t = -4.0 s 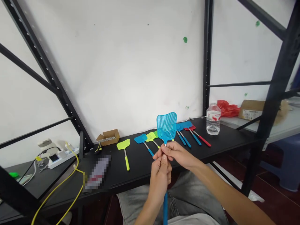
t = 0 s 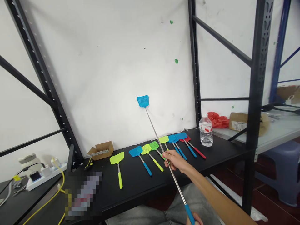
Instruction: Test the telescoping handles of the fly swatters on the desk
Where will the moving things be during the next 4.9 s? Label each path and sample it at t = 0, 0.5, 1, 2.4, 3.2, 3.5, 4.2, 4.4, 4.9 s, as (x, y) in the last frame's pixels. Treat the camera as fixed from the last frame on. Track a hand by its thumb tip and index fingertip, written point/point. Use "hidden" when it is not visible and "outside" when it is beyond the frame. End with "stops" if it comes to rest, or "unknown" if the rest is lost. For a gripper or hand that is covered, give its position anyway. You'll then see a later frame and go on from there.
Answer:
blue telescoping fly swatter: (145, 106) (145, 105) (173, 78) (160, 96) (156, 142) (160, 162) (167, 162) (167, 177) (154, 183)
right hand: (162, 153)/(163, 159) (162, 155)/(163, 161) (179, 137)/(178, 145) (165, 107)/(165, 117) (158, 168)/(163, 181) (164, 191)/(168, 210) (157, 143)/(155, 139) (156, 159)/(153, 157) (161, 222)/outside

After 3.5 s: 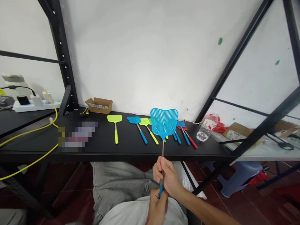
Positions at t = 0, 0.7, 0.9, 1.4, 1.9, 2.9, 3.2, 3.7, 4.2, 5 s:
blue telescoping fly swatter: (164, 134) (174, 137) (168, 149) (151, 149) (164, 115) (157, 121) stops
yellow-green telescoping fly swatter: (115, 122) (115, 122) (115, 122) (115, 122) (115, 122) (115, 122) (115, 122) (151, 112) (172, 122) (169, 127)
left hand: (167, 186)/(164, 202) (171, 188)/(166, 202) (169, 189)/(165, 203) (159, 178)/(160, 191) (170, 184)/(169, 191) (169, 185)/(168, 194) (168, 184)/(169, 194) (148, 157)/(152, 163) (167, 142)/(163, 151) (166, 141)/(162, 153)
right hand: (162, 158)/(160, 172) (177, 114)/(173, 111) (167, 129)/(163, 127) (152, 178)/(147, 183) (168, 124)/(167, 129) (121, 133)/(128, 135) (116, 135)/(120, 136) (153, 135)/(149, 137) (174, 124)/(167, 124) (172, 127)/(166, 129)

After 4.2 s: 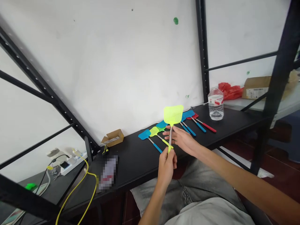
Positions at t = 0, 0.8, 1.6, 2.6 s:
yellow-green telescoping fly swatter: (172, 124) (172, 130) (184, 112) (188, 92)
left hand: (174, 148)/(176, 157) (172, 148)/(175, 159) (179, 172)/(183, 183) (195, 183)/(204, 201)
right hand: (173, 127)/(167, 129) (169, 133)/(167, 136) (181, 117)/(176, 120) (187, 112)/(187, 118)

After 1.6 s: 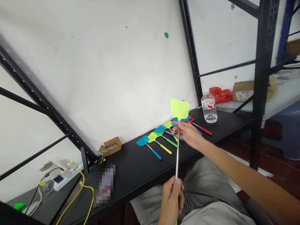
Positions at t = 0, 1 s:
yellow-green telescoping fly swatter: (180, 117) (181, 98)
left hand: (179, 178)/(184, 190) (194, 189)/(205, 207)
right hand: (177, 122)/(172, 125) (182, 118)/(182, 123)

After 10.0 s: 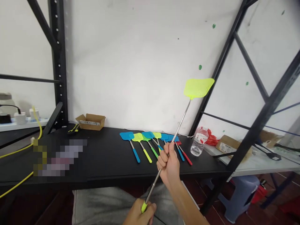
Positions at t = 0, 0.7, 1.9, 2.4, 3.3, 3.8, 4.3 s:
yellow-green telescoping fly swatter: (192, 96) (165, 105) (157, 141) (162, 136) (136, 153) (121, 133) (129, 139)
left hand: (159, 201)/(150, 222) (151, 189)/(147, 209) (149, 188)/(147, 208) (149, 186)/(146, 205) (145, 179)/(142, 192) (128, 152)/(121, 145) (132, 150)/(128, 144)
right hand: (173, 142)/(166, 154) (150, 156)/(141, 166) (157, 142)/(153, 159) (172, 129)/(163, 127) (142, 167)/(134, 166) (142, 215)/(135, 211) (145, 217)/(137, 212)

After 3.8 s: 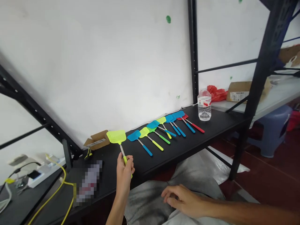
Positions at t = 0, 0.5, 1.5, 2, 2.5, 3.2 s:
yellow-green telescoping fly swatter: (120, 142) (132, 142) (132, 142) (127, 145) (123, 148) (110, 150)
bunch of colorful fly swatters: (165, 129) (165, 129) (164, 128) (156, 133) (136, 142) (125, 146)
left hand: (134, 156)/(127, 151) (140, 150)/(135, 146) (153, 155)/(148, 145) unknown
right hand: (170, 200)/(164, 198) (173, 201)/(164, 200) (183, 121)/(184, 118) (159, 136)/(164, 130) (139, 144)/(139, 141) unknown

